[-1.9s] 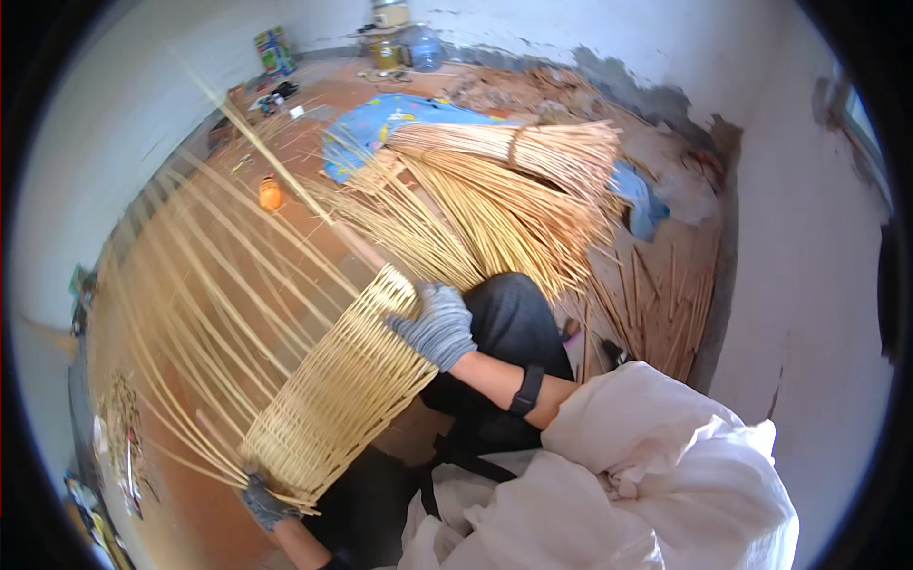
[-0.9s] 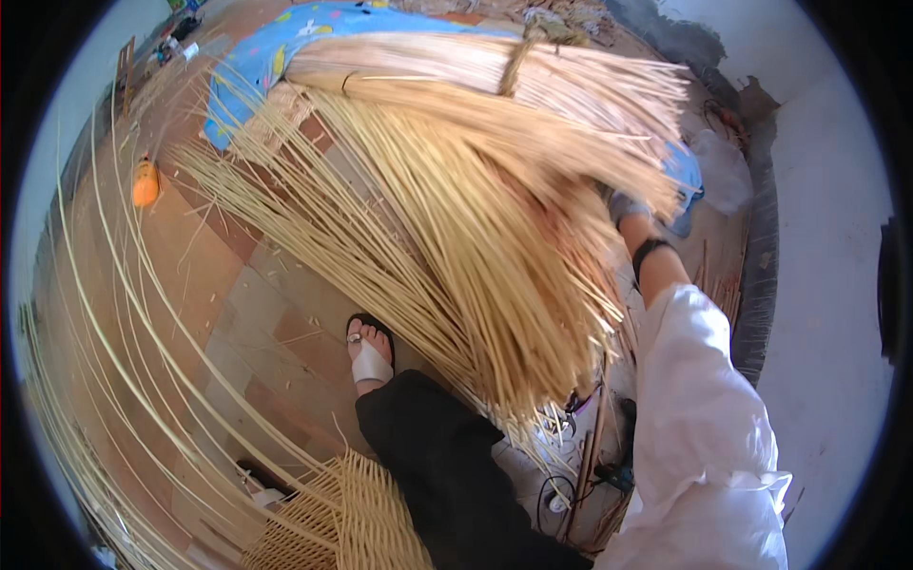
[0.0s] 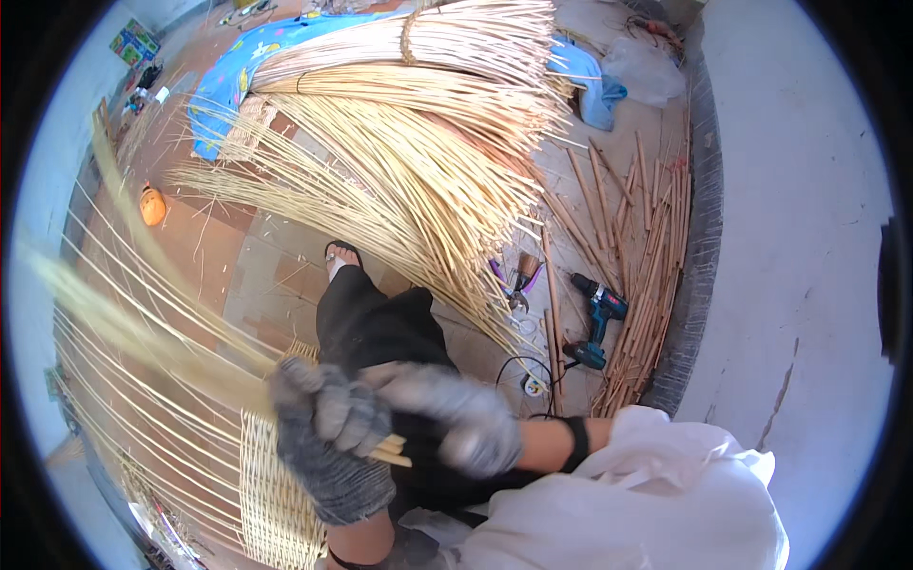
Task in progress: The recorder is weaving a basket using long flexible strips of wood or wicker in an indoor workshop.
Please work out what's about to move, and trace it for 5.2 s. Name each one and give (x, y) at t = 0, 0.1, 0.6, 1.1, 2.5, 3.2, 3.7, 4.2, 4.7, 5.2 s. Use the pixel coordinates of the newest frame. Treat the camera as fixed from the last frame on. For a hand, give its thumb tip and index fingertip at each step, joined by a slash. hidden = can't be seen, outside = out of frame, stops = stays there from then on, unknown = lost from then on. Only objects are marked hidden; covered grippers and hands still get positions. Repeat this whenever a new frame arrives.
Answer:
gathered bunch of pale wicker rods: (228, 378) (263, 304) (352, 302) (374, 297) (372, 293) (376, 294) (380, 290) (406, 281) (404, 316) (816, 457)
left hand: (290, 401)/(291, 403) (333, 327)/(355, 337) (418, 338)/(432, 329) (436, 325)/(444, 325) (448, 324)/(455, 325) (453, 325)/(462, 324) (440, 321)/(449, 315) (480, 315)/(473, 310) (490, 375)/(489, 361) (696, 512)/(727, 475)
right hand: (425, 441)/(384, 405) (487, 315)/(479, 297) (480, 241)/(480, 220) (510, 192)/(507, 180) (471, 225)/(469, 216) (489, 199)/(488, 194) (523, 225)/(521, 218) (805, 233)/(795, 224) (512, 393)/(499, 375) unknown

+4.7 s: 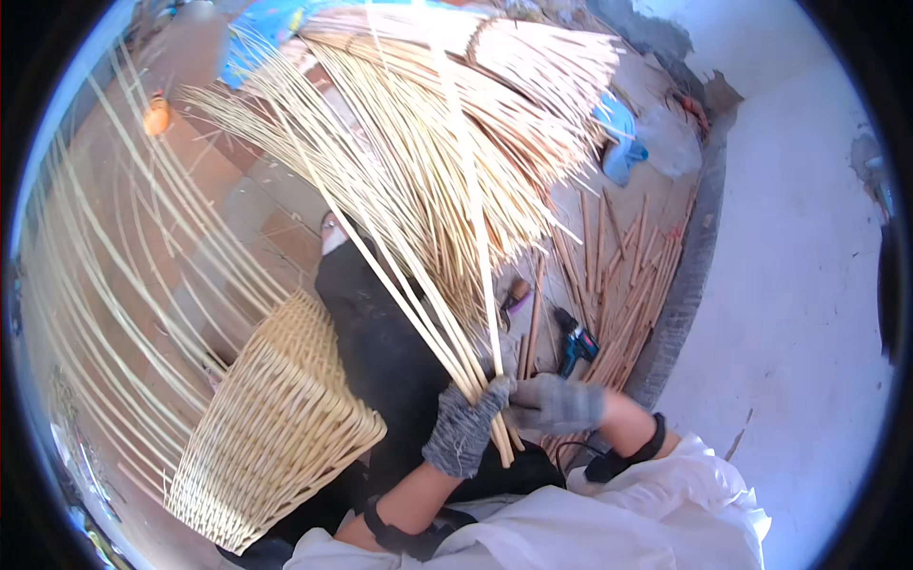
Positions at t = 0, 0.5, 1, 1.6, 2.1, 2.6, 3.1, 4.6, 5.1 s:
gathered bunch of pale wicker rods: (425, 306) (769, 490) (459, 226) (414, 246) (421, 228) (411, 233) (448, 249) (460, 283) (467, 289)
handful of pale wicker rods: hidden hidden hidden hidden hidden (456, 147) (516, 255) (524, 279) (532, 282)
left hand: (500, 382)/(496, 369) (663, 528)/(694, 499) (493, 271)/(500, 276) (468, 318)/(478, 320) (479, 316)/(488, 317) (476, 313)/(483, 312) (526, 324)/(523, 323) (531, 351)/(522, 340) (526, 363)/(515, 356)

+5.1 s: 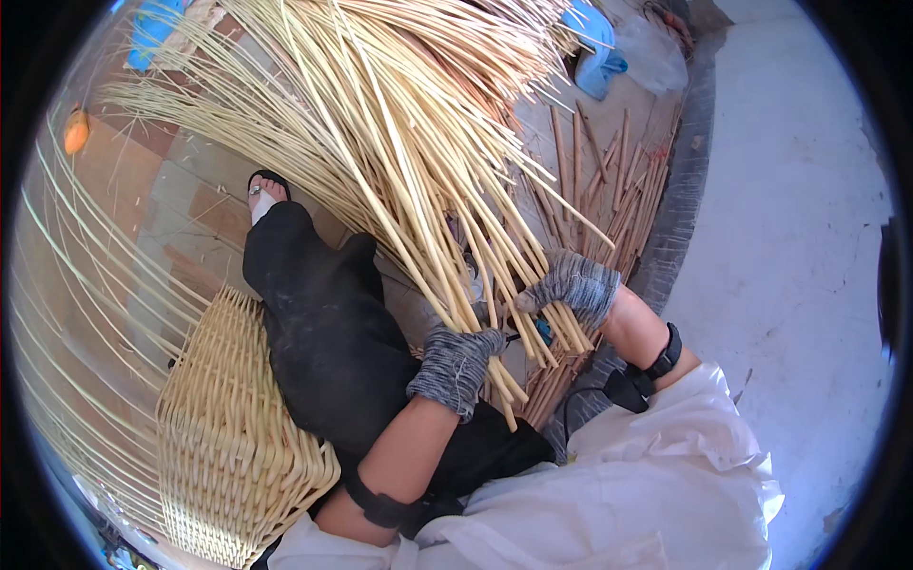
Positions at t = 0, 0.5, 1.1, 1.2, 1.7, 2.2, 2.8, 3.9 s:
gathered bunch of pale wicker rods: (421, 249) (421, 249) (420, 247) (430, 250) (430, 238) (381, 229) (311, 333) (227, 356)
handful of pale wicker rods: (502, 235) (495, 246) (497, 246) (500, 246) (488, 232) (455, 239) (492, 133) hidden
left hand: (503, 336)/(489, 324) (514, 335)/(501, 311) (514, 326)/(501, 309) (518, 327)/(503, 309) (519, 335)/(506, 307) (457, 347)/(446, 327) (327, 445)/(340, 468) (397, 442)/(476, 361)
right hand: (520, 310)/(502, 271) (495, 307)/(490, 274) (510, 302)/(495, 270) (502, 309)/(487, 277) (485, 293)/(486, 276) (453, 298)/(432, 289) (484, 174)/(484, 178) (494, 357)/(492, 336)

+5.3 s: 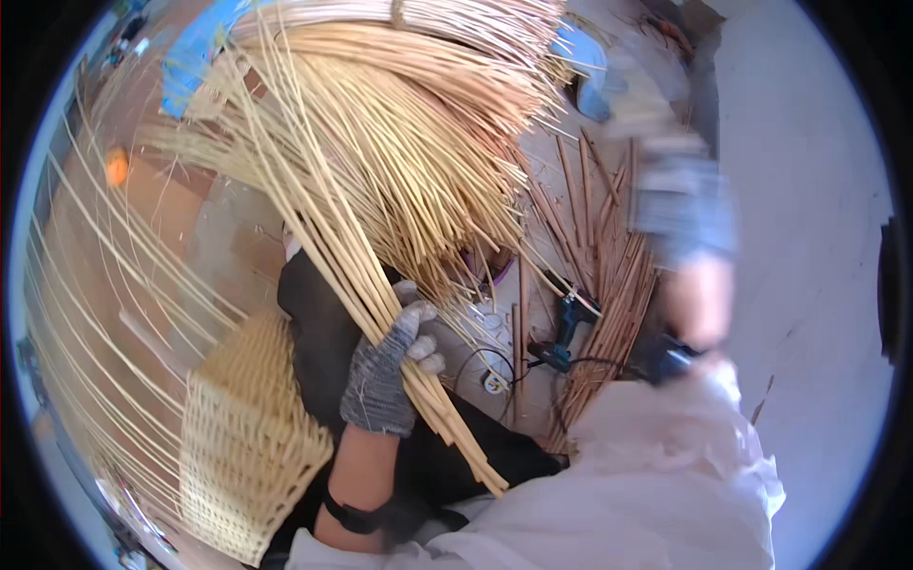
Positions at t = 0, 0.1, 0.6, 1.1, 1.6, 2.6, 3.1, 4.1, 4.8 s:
gathered bunch of pale wicker rods: (349, 271) (358, 270) (357, 272) (341, 266) (362, 271) (380, 282) (372, 264) (381, 265) (431, 294)
left hand: (412, 315)/(412, 288) (421, 311)/(417, 286) (408, 319)/(407, 287) (364, 302)/(397, 290) (432, 317)/(421, 294) (444, 330)/(439, 304) (432, 313)/(423, 295) (476, 334)/(467, 322) (514, 354)/(494, 350)
right hand: (653, 218)/(642, 209) (876, 347)/(879, 337) (474, 358)/(458, 369) (456, 230)/(453, 230) (503, 366)/(503, 364) (601, 329)/(587, 336) (476, 243)/(471, 236) (550, 301)/(542, 303) (516, 396)/(520, 374)

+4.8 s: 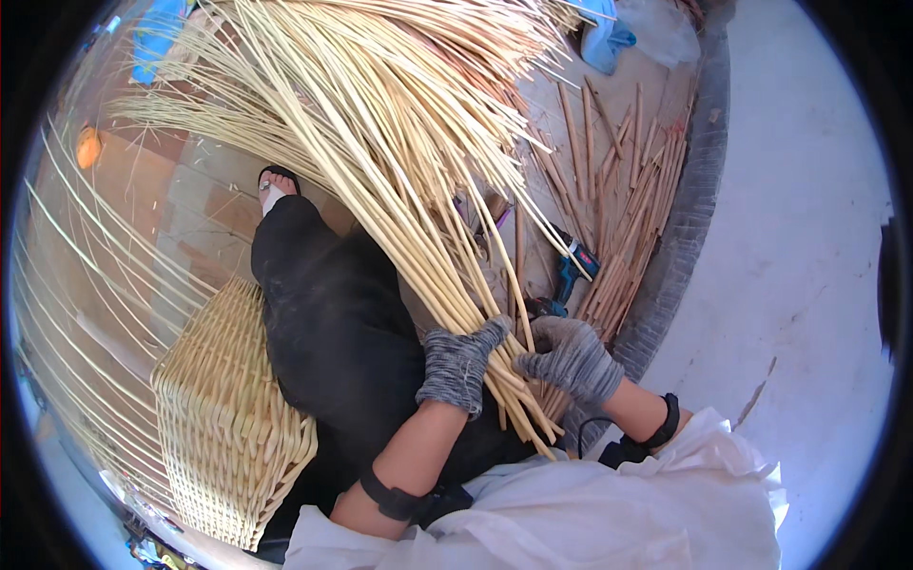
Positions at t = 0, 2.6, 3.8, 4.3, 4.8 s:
gathered bunch of pale wicker rods: (414, 256) (347, 315) (346, 269) (372, 288) (371, 316)
left hand: (508, 321)/(485, 315) (432, 376)/(426, 315) (456, 375)/(464, 317) (447, 351)/(431, 314) (444, 381)/(435, 318)
right hand: (512, 368)/(514, 342) (672, 324)/(664, 308) (560, 149)/(563, 138) (700, 288)/(681, 278) (581, 358)/(563, 364)

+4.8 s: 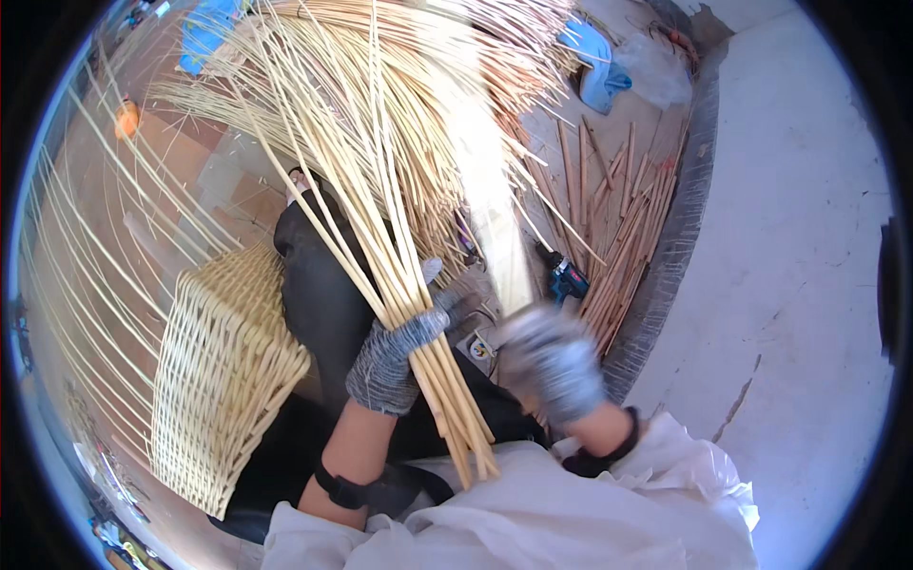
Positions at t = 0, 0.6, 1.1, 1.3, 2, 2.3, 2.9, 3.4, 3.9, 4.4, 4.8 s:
gathered bunch of pale wicker rods: (382, 256) (371, 232) (371, 219) (377, 214) (387, 205) (366, 223) (379, 244) (346, 242) (206, 379) (229, 274) (389, 479)
a few pale wicker rods: hidden hidden hidden hidden (458, 160) (461, 221) (479, 230) (765, 190) hidden hidden hidden
left hand: (436, 313)/(434, 272) (418, 303)/(429, 271) (415, 305)/(425, 271) (419, 305)/(426, 269) (429, 301)/(434, 266) (411, 307)/(416, 272) (426, 299)/(425, 267) (416, 285)/(412, 259) (304, 460)/(307, 416) (291, 518)/(264, 485) (314, 555)/(297, 543)
right hand: (560, 320)/(544, 324) (452, 222)/(461, 221) (492, 191)/(492, 187) (476, 184)/(472, 188) (470, 173)/(471, 181) (482, 285)/(486, 283) (486, 291)/(477, 272) (809, 366)/(800, 362) unknown

